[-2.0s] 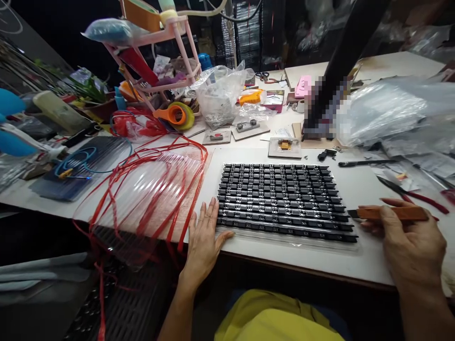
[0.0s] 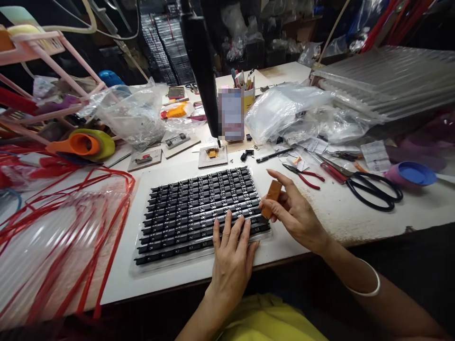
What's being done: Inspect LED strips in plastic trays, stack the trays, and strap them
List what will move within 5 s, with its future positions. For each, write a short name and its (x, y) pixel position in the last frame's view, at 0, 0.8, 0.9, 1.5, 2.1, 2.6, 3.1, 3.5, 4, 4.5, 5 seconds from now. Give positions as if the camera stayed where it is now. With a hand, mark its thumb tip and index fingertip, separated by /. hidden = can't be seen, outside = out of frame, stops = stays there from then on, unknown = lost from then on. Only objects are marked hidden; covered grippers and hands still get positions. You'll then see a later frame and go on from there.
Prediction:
orange utility knife: (271, 200) (263, 225) (262, 225) (263, 195) (254, 193) (254, 188) (269, 178) (269, 181) (265, 185) (269, 172) (261, 168)
left hand: (253, 240)/(252, 221) (254, 244)/(250, 222) (255, 244)/(251, 221) (252, 244)/(250, 222) (252, 242)/(253, 223) (252, 242)/(253, 223) (267, 236)/(262, 214) (245, 241)/(236, 211) (227, 232)/(220, 207) (169, 233)/(157, 213) (155, 238)/(142, 219)
right hand: (267, 200)/(268, 171) (260, 231)/(261, 218) (260, 233)/(259, 221) (256, 203)/(260, 175) (245, 195)/(249, 177) (246, 192)/(248, 171) (266, 173)/(265, 167) (266, 175)/(266, 170) (263, 179)/(262, 175) (267, 166)/(268, 163) (261, 172)/(256, 165)

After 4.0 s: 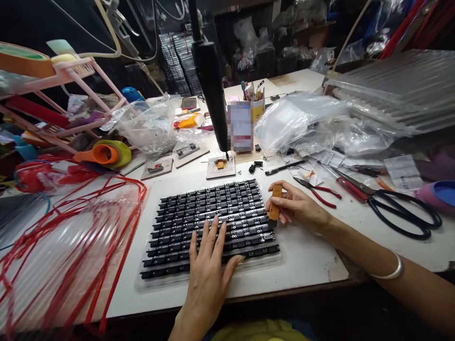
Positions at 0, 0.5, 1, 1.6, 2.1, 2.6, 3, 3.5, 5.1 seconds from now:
orange utility knife: (275, 204) (281, 189) (274, 184) (257, 177) (265, 177) (282, 176) (282, 182) (308, 205) (309, 207)
left hand: (234, 251)/(227, 224) (175, 248)/(165, 226) (162, 252)/(151, 231) (150, 255)/(143, 237) (141, 258)/(139, 244) (126, 275)/(128, 256) (164, 291)/(132, 260) (174, 289)/(142, 255) unknown
right hand: (273, 198)/(272, 192) (278, 183)/(279, 177) (270, 189)/(265, 181) (253, 184)/(244, 174) (258, 182)/(250, 173) (262, 192)/(255, 178) (261, 205)/(255, 188) (307, 213)/(318, 183) (272, 263)/(273, 233)

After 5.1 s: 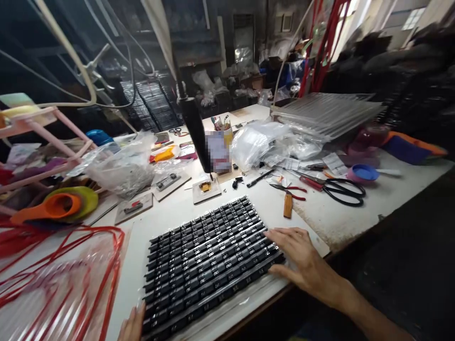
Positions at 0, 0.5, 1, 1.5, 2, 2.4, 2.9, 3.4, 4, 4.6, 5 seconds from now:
small white paper label: hidden hidden hidden (274, 167) (285, 159) (257, 231) (263, 254) (255, 257) (253, 236) (252, 235) (250, 234)
right hand: (274, 261)/(267, 233) (261, 226)/(254, 212) (284, 168)/(282, 170) (277, 173)/(272, 166) (283, 165)/(280, 160) (262, 223)/(266, 222) (270, 258)/(268, 248) (260, 246)/(259, 230) (258, 238)/(254, 227) (256, 231)/(255, 231) (254, 230)/(254, 230)

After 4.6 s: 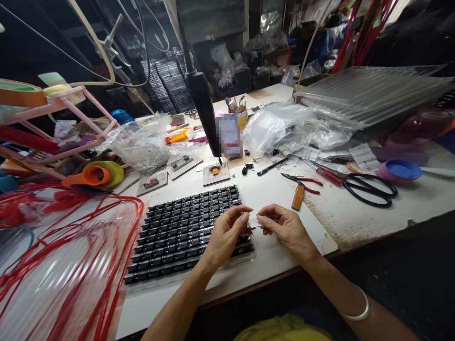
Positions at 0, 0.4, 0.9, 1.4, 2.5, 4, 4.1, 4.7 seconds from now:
left hand: (250, 214)/(253, 213) (252, 217)/(251, 210) (249, 214)/(249, 209) (254, 220)/(252, 207) (253, 217)/(249, 223) (247, 215)/(246, 212) (248, 221)/(249, 207) (247, 214)/(247, 222)
right hand: (258, 217)/(257, 217) (256, 216)/(257, 217) (254, 219)/(255, 213) (256, 221)/(255, 212) (259, 217)/(256, 221) (259, 215)/(260, 208) (261, 214)/(263, 206) (258, 213)/(259, 225)

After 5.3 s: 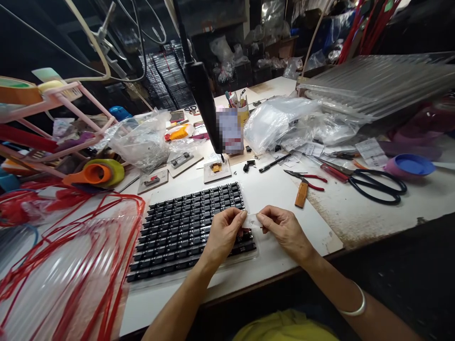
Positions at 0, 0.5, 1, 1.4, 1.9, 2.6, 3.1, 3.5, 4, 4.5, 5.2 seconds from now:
small white paper label: (251, 221) (251, 222) (252, 225) (255, 228) (271, 214) (275, 216) (275, 216) (276, 215) (271, 214) stops
black pen: (274, 163) (274, 163) (274, 163) (274, 163) (274, 163) (281, 157) (326, 206) (331, 260) (310, 212) (299, 192) (305, 202)
left hand: (251, 211)/(247, 224) (249, 212)/(247, 221) (251, 214)/(249, 222) (252, 216)/(249, 225) (249, 212)/(250, 216) (276, 243)/(271, 219) (288, 254)/(272, 220) stops
right hand: (257, 214)/(259, 224) (257, 217)/(258, 226) (257, 217)/(259, 226) (257, 218)/(259, 225) (272, 210)/(274, 217) (287, 155)/(281, 156) (299, 193)/(288, 187) (311, 252)/(299, 245) (276, 209)/(275, 203) (273, 205)/(279, 208) (275, 210)/(283, 214)

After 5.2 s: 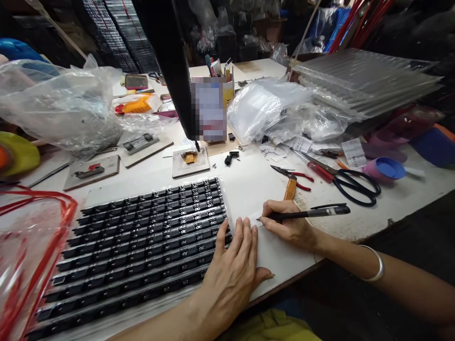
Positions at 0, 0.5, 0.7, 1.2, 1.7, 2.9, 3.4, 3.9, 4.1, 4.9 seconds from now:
black pen: (304, 214) (302, 214) (302, 212) (298, 217) (299, 217) (301, 218) (305, 205) (308, 210) (305, 216) (306, 217)

